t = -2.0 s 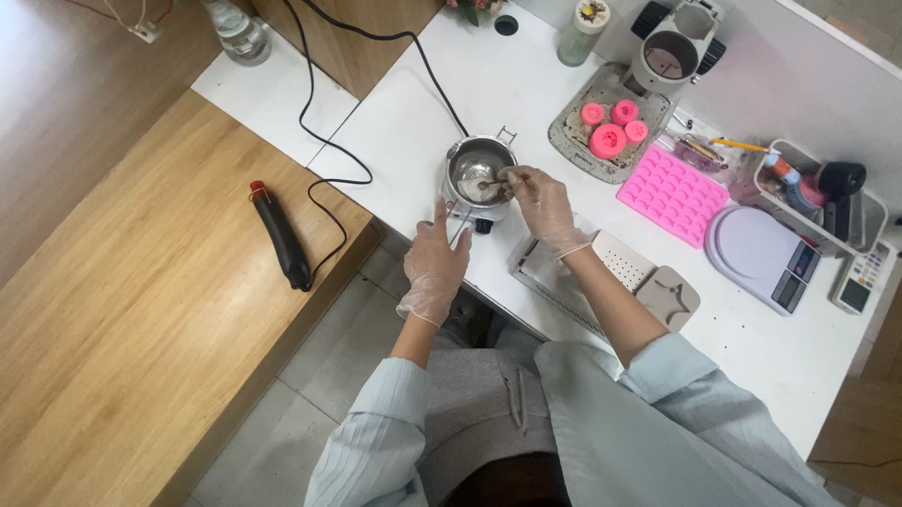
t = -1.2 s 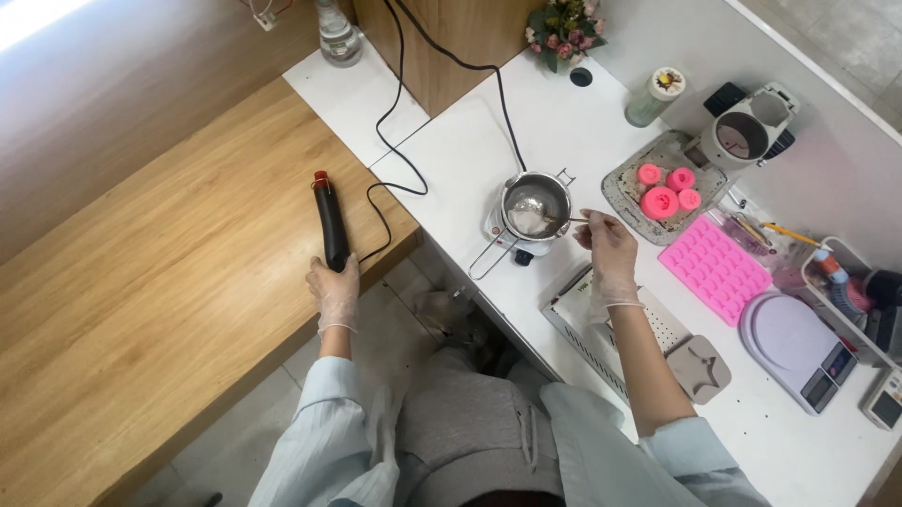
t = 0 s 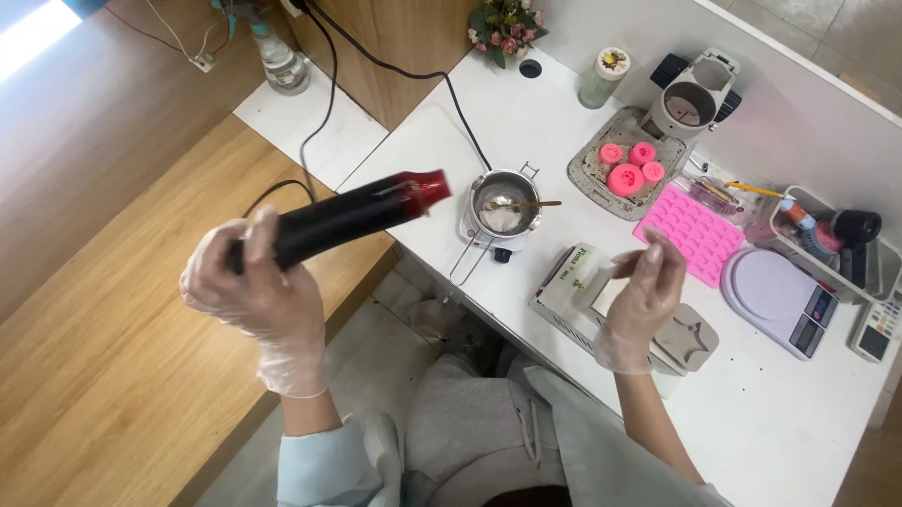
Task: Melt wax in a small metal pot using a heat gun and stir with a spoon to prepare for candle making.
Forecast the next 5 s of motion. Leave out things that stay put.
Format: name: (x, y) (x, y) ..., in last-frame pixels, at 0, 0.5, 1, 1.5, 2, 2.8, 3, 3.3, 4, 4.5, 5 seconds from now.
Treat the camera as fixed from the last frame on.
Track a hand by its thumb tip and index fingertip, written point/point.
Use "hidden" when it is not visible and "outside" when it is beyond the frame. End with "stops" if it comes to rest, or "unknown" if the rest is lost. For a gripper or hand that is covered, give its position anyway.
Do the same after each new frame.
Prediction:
black heat gun with red nozzle: (338, 221) (476, 295) (493, 321) (464, 177) (502, 148) (494, 148) (493, 148) (493, 147) (494, 147) (488, 149) (507, 152)
left hand: (277, 225)/(265, 215) (469, 269)/(489, 270) (472, 350)/(454, 298) (487, 144)/(479, 139) (534, 112)/(522, 121) (519, 116)/(511, 122) (519, 116)/(509, 123) (518, 119)/(510, 124) (520, 118)/(510, 123) (514, 120)/(499, 88) (533, 134)/(491, 93)
right hand: (655, 248)/(650, 235) (518, 315)/(525, 259) (521, 296)/(538, 270) (536, 345)/(554, 314) (602, 350)/(636, 329) (618, 316)/(620, 302) (625, 316)/(624, 303) (622, 313)/(620, 301) (613, 319)/(611, 305) (609, 314)/(606, 300) (549, 237)/(580, 172)

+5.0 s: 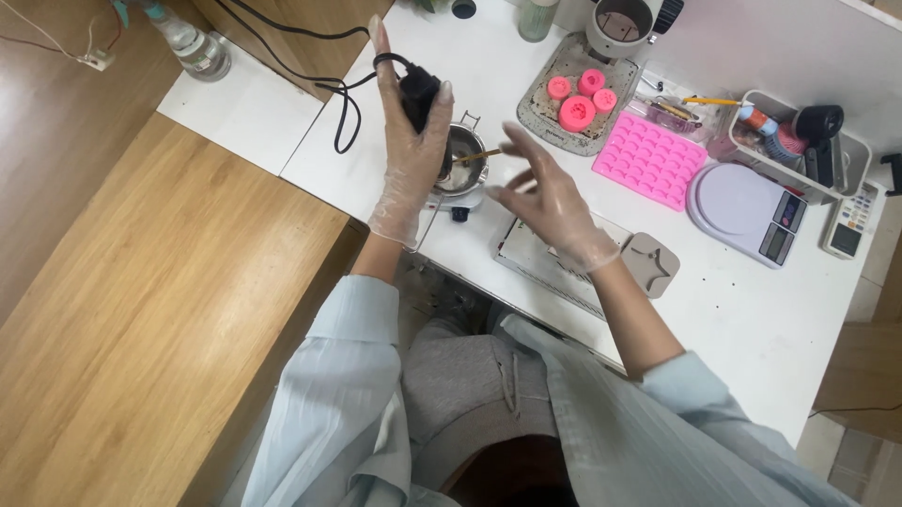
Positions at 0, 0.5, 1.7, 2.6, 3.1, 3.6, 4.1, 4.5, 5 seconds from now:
black heat gun with red nozzle: (423, 113) (478, 137) (578, 169) (585, 182) (581, 184) stops
left hand: (447, 88)/(384, 49) (519, 150)/(457, 51) (380, 237)/(372, 228) (376, 326)/(394, 314) (381, 337)/(397, 326) stops
right hand: (488, 197)/(510, 122) (473, 149)/(489, 118) (580, 154)/(590, 158) (587, 169)/(597, 176) (583, 172)/(592, 178) stops

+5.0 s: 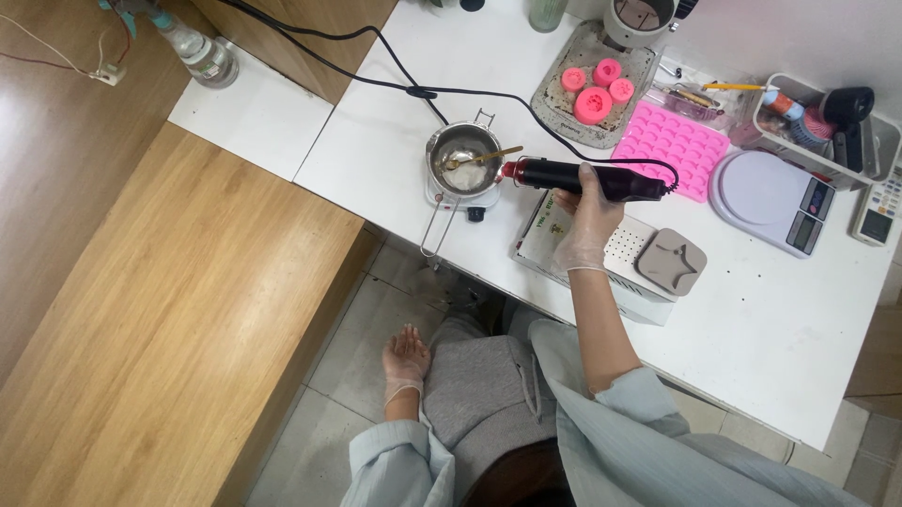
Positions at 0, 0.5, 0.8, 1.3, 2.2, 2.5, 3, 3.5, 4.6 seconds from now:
black heat gun with red nozzle: (584, 179) (583, 177) (580, 174) (578, 175) (576, 176) (578, 176) (551, 164) (550, 170) (533, 163)
left hand: (392, 339)/(406, 324) (380, 308)/(391, 297) (415, 226)/(394, 205) (450, 225)/(428, 177) (453, 219)/(431, 180) (452, 221)/(431, 181) (453, 220)/(432, 180) (456, 221)/(434, 183) (456, 221)/(437, 221)
right hand: (587, 167)/(593, 171) (586, 164)/(593, 168) (586, 165)/(588, 169) (582, 166)/(589, 168) (582, 168)/(585, 169) (585, 166)/(584, 169) (543, 157)/(559, 150) (537, 167)/(555, 154) (512, 160)/(534, 146)

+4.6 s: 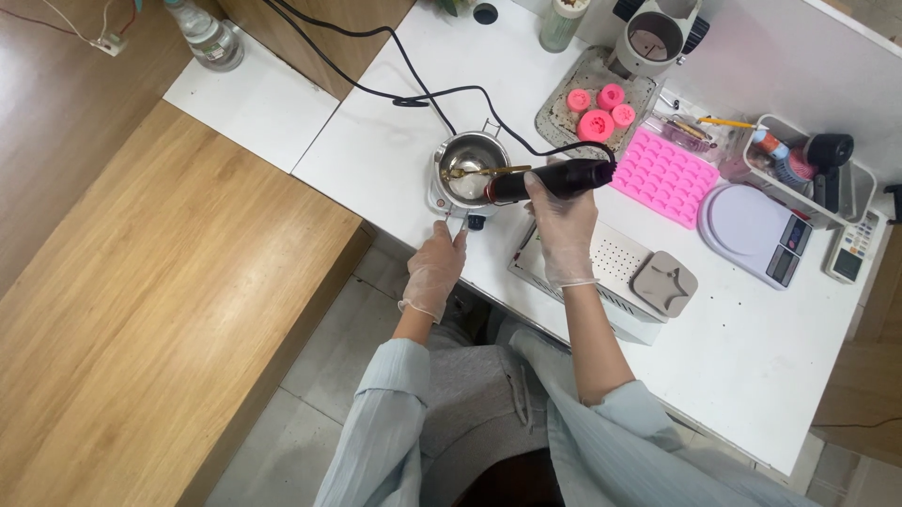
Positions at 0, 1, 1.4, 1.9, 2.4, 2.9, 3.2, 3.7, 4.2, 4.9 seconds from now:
black heat gun with red nozzle: (548, 182) (532, 175) (533, 175) (533, 175) (534, 163) (524, 133) stops
right hand: (528, 177)/(549, 165) (511, 173)/(532, 170) (510, 175)/(532, 171) (512, 176)/(534, 171) (511, 165)/(527, 150) (501, 145)/(518, 123) stops

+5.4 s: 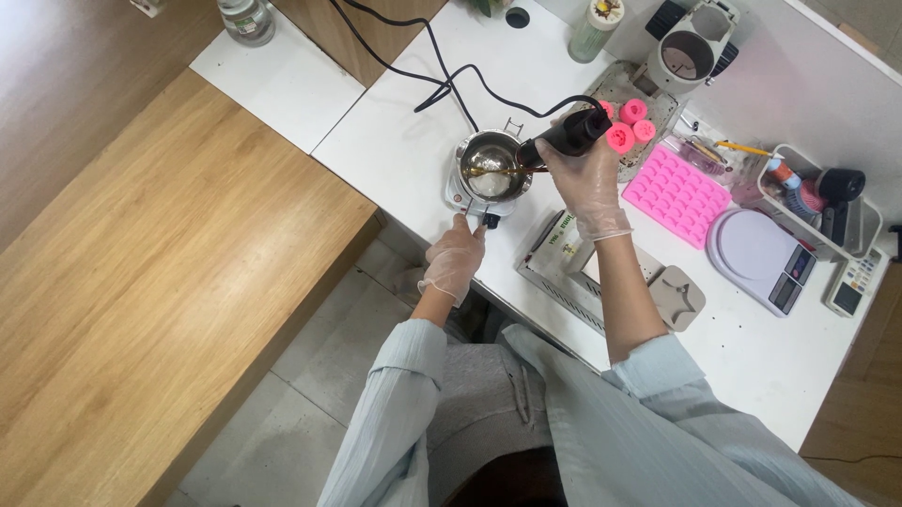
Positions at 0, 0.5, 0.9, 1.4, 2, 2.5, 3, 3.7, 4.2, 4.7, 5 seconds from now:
black heat gun with red nozzle: (564, 139) (564, 132) (564, 134) (565, 134) (552, 144) (564, 148) (570, 155) stops
right hand: (538, 144)/(561, 126) (539, 138)/(563, 116) (539, 142)/(561, 116) (541, 137)/(558, 124) (530, 146)/(543, 130) (541, 148)/(553, 140) (549, 159)/(563, 146) stops

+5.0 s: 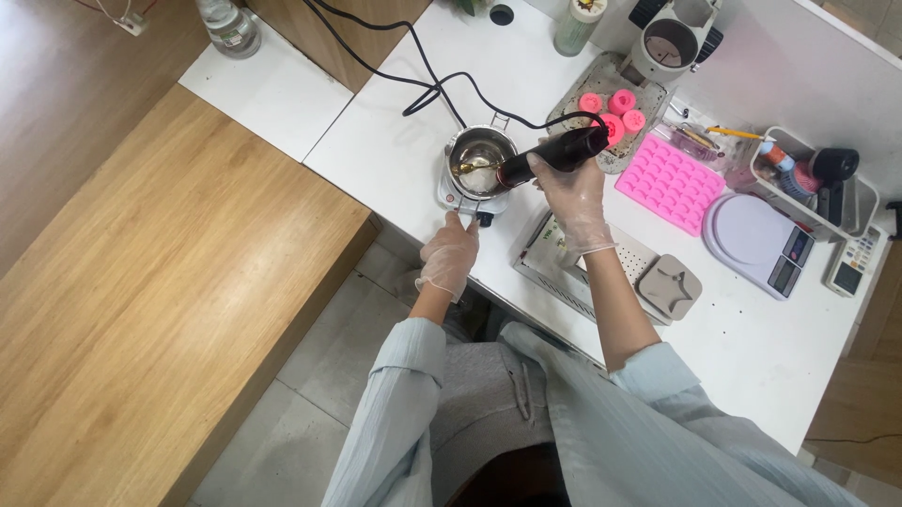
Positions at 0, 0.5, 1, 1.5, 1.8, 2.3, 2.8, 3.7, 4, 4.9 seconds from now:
black heat gun with red nozzle: (552, 155) (554, 157) (554, 158) (554, 159) (553, 158) (550, 159) (541, 159) (530, 157) (544, 159) (557, 160)
right hand: (531, 158)/(545, 145) (533, 160)/(548, 146) (533, 162)/(547, 148) (534, 163)/(547, 150) (533, 163)/(546, 149) (529, 163)/(542, 149) (519, 162)/(534, 146) (507, 161)/(521, 146) (522, 163)/(535, 150) (535, 161)/(549, 149)

